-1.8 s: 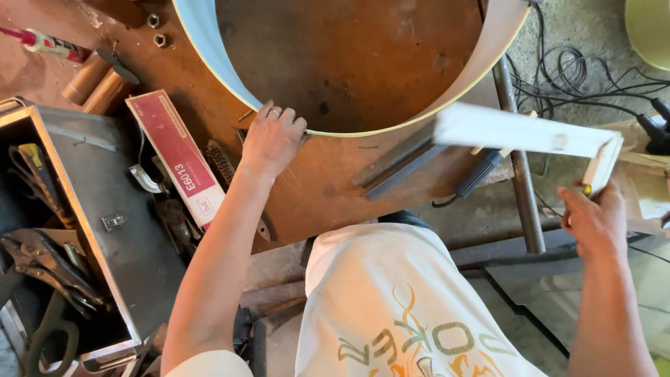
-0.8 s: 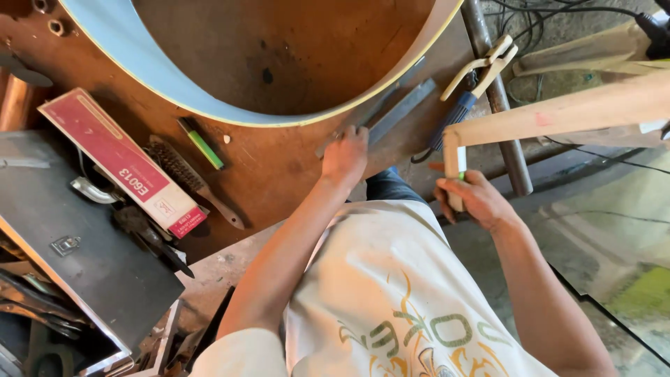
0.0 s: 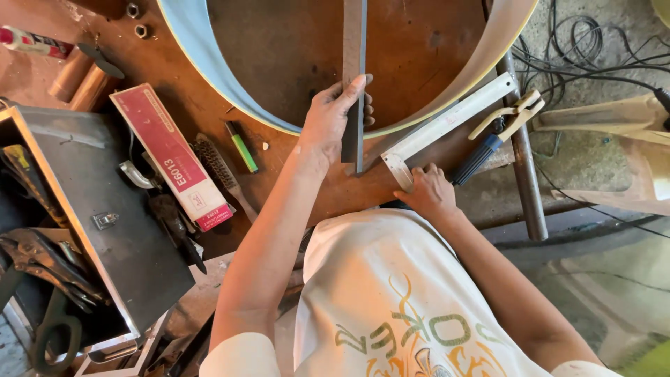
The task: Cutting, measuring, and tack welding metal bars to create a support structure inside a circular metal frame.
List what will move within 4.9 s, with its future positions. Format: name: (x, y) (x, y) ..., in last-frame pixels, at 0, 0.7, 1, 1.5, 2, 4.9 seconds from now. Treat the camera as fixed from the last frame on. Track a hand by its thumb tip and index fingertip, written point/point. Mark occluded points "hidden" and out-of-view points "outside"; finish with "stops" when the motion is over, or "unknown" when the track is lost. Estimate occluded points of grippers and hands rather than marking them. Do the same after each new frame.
white metal try square: (440, 124) (392, 97) stops
dark steel bar: (354, 73) (350, 53) (341, 49) (343, 50) (343, 48) (336, 38)
left hand: (361, 81)/(370, 83) (349, 35)/(360, 45) (350, 27)/(353, 50) (354, 31)/(356, 55) (354, 30)/(355, 56) (348, 28)/(351, 56)
right hand: (398, 193)/(415, 175) (417, 160)/(432, 149) (419, 159)/(432, 148) (420, 151)/(431, 138) (425, 117)/(433, 112) unknown

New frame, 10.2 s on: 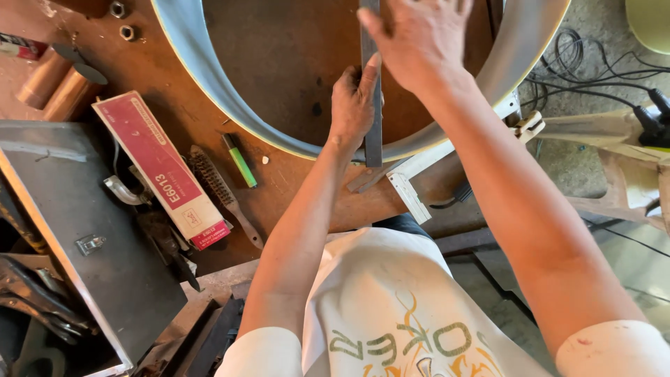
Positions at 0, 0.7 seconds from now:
dark steel bar: (372, 82) (373, 97)

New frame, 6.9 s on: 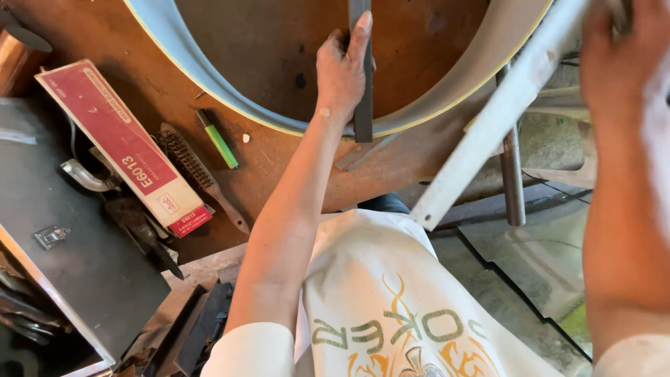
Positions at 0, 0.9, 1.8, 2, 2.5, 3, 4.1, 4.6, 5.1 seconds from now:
white metal try square: (518, 89) (339, 175) stops
dark steel bar: (361, 58) (348, 58) (352, 49) (352, 49) (348, 49) (348, 47) (345, 48) (355, 58) (355, 78)
welding electrode holder with blue handle: hidden (509, 117) (509, 117) (509, 117) (509, 117) (509, 117) (509, 117) (484, 154) (537, 176)
left hand: (367, 20)/(364, 46) (351, 36)/(352, 63) (354, 39)/(354, 62) (354, 37)/(353, 60) (365, 40)/(337, 24) (365, 38)/(338, 21) (360, 37)/(336, 24) (370, 38)/(357, 31) (370, 56)/(357, 44)
right hand: (612, 38)/(611, 10) (388, 184)/(405, 151) outside outside outside outside outside (492, 138)/(513, 154) (535, 166)/(544, 164)

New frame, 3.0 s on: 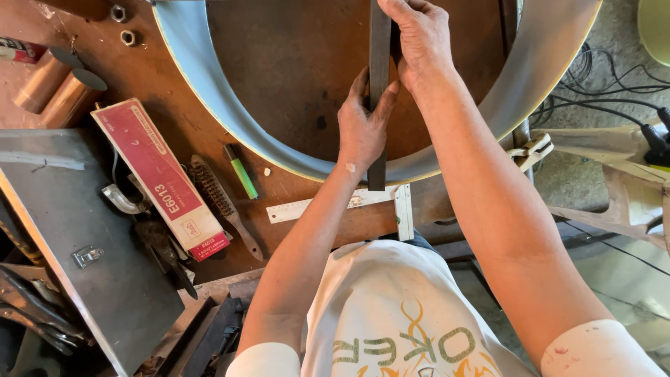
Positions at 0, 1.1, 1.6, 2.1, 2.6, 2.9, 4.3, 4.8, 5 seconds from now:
dark steel bar: (378, 92) (375, 93) (384, 103) (382, 120) (375, 112) stops
welding electrode holder with blue handle: (529, 157) (529, 157) (497, 195) (549, 223) (629, 275) (613, 263) (607, 261) (609, 256) (613, 254)
left hand: (395, 87)/(371, 68) (391, 86)/(369, 70) (400, 88)/(387, 79) (398, 103)/(386, 90) (391, 99)/(379, 86) stops
right hand: outside/(385, 4) (415, 2)/(413, 12) (506, 181)/(525, 197) (547, 212)/(556, 211) (543, 300)/(641, 252) (533, 295)/(621, 249) (524, 285)/(636, 231) (527, 288)/(625, 235) (528, 291)/(631, 232)

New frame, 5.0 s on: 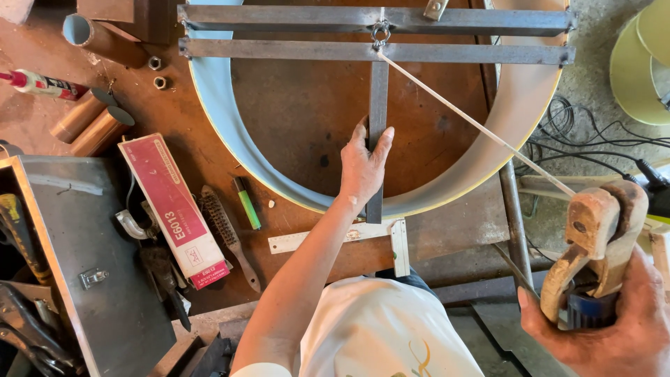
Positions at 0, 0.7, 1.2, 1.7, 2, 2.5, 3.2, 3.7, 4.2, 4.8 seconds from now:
welding electrode holder with blue handle: (595, 259) (592, 258) (590, 256) (583, 253) (580, 253) (582, 257) (593, 249) (536, 271) (570, 259) (566, 260)
left hand: (391, 130)/(379, 117) (391, 131)/(377, 116) (391, 131)/(377, 117) (391, 131)/(378, 118) (391, 132)/(379, 121) (392, 133)/(379, 122) (390, 134)/(377, 122) (391, 139)/(371, 128) (385, 133)/(372, 120) (384, 148)/(375, 137)
right hand: (526, 298)/(606, 240) (525, 297)/(598, 242) (525, 295)/(596, 236) (521, 288)/(602, 231) (522, 290)/(601, 231) (521, 288)/(602, 234) (532, 289)/(603, 234) (515, 284)/(571, 243) (515, 285)/(597, 242) (517, 297)/(575, 254)

